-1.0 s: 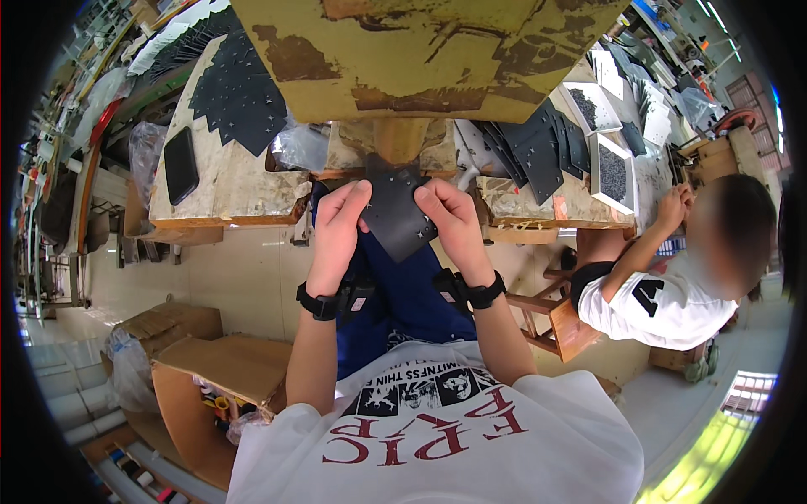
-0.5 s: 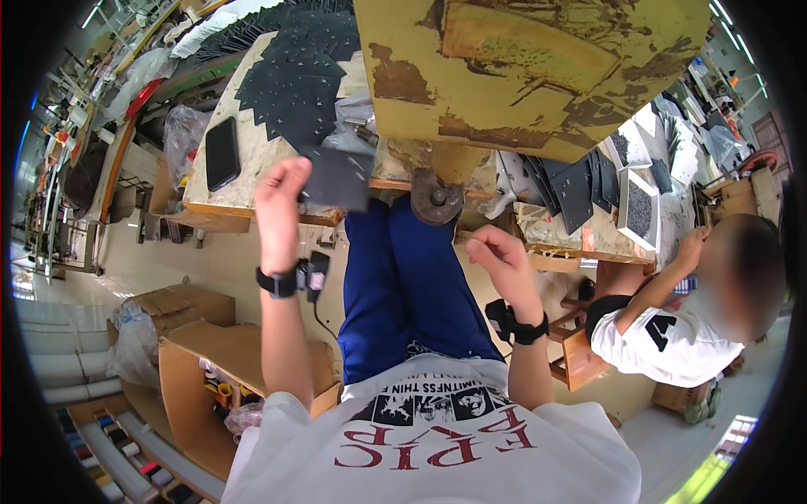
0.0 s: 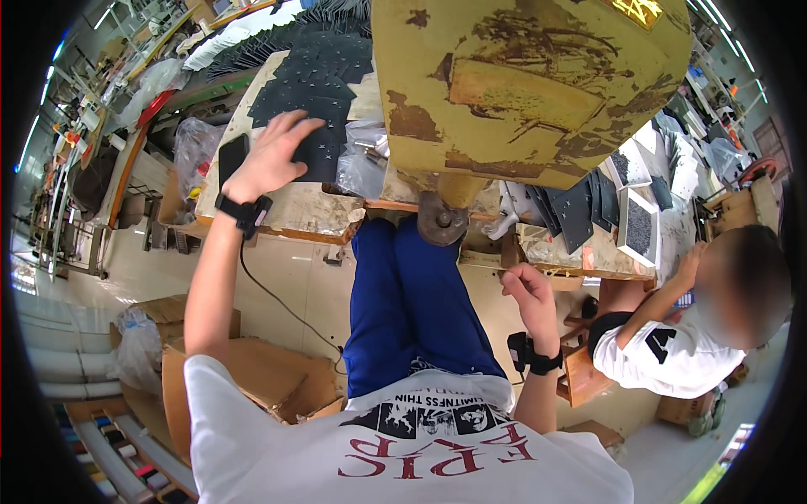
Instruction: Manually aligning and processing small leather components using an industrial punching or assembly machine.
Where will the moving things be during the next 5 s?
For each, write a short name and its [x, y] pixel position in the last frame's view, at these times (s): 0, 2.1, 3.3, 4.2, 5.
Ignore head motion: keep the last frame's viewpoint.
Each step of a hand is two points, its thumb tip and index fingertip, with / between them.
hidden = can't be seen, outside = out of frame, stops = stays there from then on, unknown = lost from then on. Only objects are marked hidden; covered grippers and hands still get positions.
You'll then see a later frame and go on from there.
black studded leather piece: [574, 218] [566, 207] [509, 249] [442, 250] [439, 243]
right hand: [505, 277]/[504, 284] [568, 219]/[587, 194] [553, 250]/[564, 225] [461, 234]/[463, 251] [462, 220]/[464, 244]

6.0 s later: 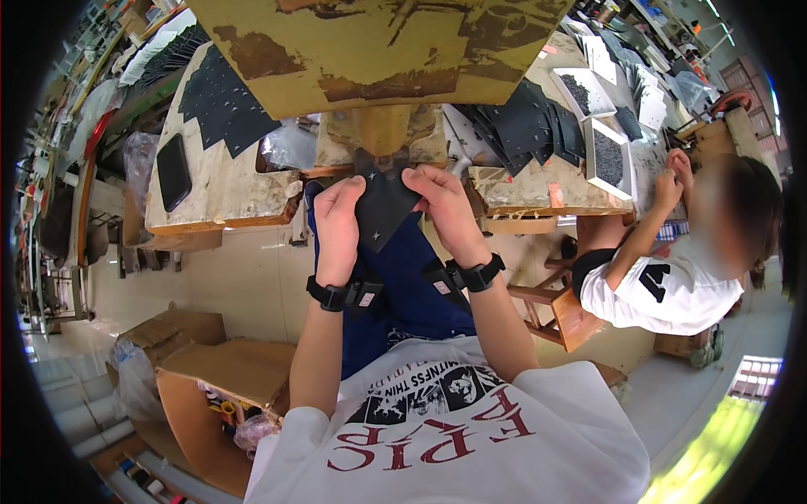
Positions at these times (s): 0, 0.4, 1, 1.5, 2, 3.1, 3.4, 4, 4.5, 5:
black studded leather piece: [383, 204] [377, 203] [387, 224] [395, 214] [395, 204] [393, 203] [391, 201] [397, 209] stops
left hand: [358, 181]/[369, 188] [353, 198]/[362, 197] [362, 215]/[373, 211] [371, 193]/[367, 217] [363, 177]/[366, 198] [361, 180]/[369, 191] [362, 193]/[362, 216] [366, 173]/[359, 204] stops
right hand: [409, 171]/[410, 195] [409, 177]/[410, 199] [409, 205]/[410, 203] [406, 196]/[415, 209] [409, 177]/[414, 196] [411, 175]/[415, 196] [411, 185]/[414, 201] [413, 179]/[421, 202] stops

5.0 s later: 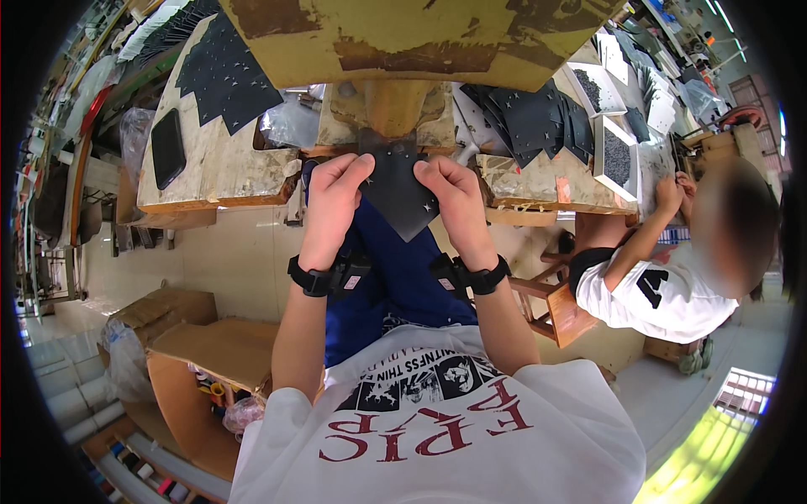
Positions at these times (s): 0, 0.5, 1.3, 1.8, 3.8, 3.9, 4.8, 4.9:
black studded leather piece: [400, 194] [399, 192] [250, 100] stops
black studded leather piece: [530, 130] [530, 130] [533, 127] [463, 191] [390, 205] [387, 200] [384, 192] [384, 191]
left hand: [370, 156]/[358, 186] [369, 155]/[361, 179] [208, 124]/[217, 125] [308, 220]/[314, 209] [371, 187]/[372, 206] [367, 177]/[370, 199] [365, 158]/[373, 176] [365, 156]/[373, 173]
right hand: [420, 164]/[426, 189] [420, 164]/[423, 188] [530, 144]/[557, 124] [487, 185]/[498, 148] [409, 187]/[410, 193] [409, 182]/[411, 190] [412, 157]/[413, 181] [412, 155]/[412, 179]

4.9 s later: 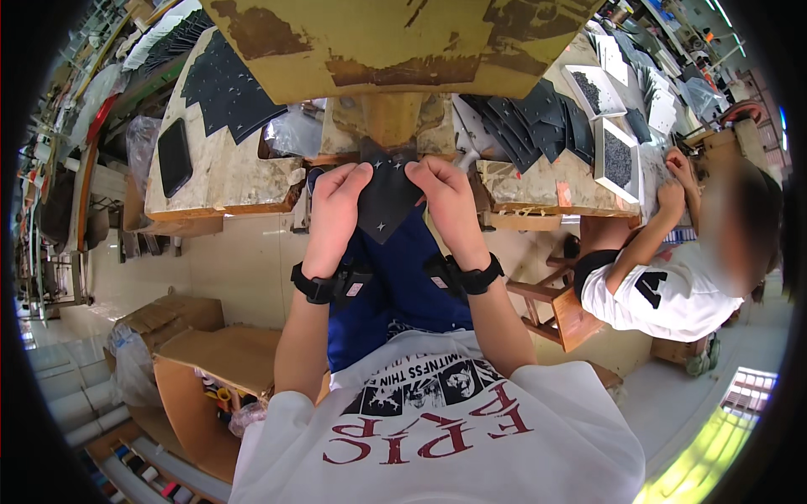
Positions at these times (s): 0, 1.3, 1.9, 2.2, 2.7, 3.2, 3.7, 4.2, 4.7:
black studded leather piece: [386, 199] [390, 220] [401, 198] [399, 194] [400, 192] [401, 192] [399, 193] [402, 193] [406, 206]
left hand: [367, 166]/[375, 182] [378, 220]/[379, 216] [379, 176]/[374, 198] [378, 168]/[371, 191] [373, 168]/[380, 182] [373, 168]/[379, 180] [369, 171]/[376, 180] [370, 169]/[381, 183] [379, 174]/[371, 204]
right hand: [412, 164]/[413, 187] [416, 200]/[419, 173] [415, 175]/[418, 182] [414, 164]/[419, 181] [415, 162]/[420, 185] [416, 163]/[420, 187] [424, 163]/[415, 175] [430, 166]/[425, 184] [421, 177]/[427, 197]

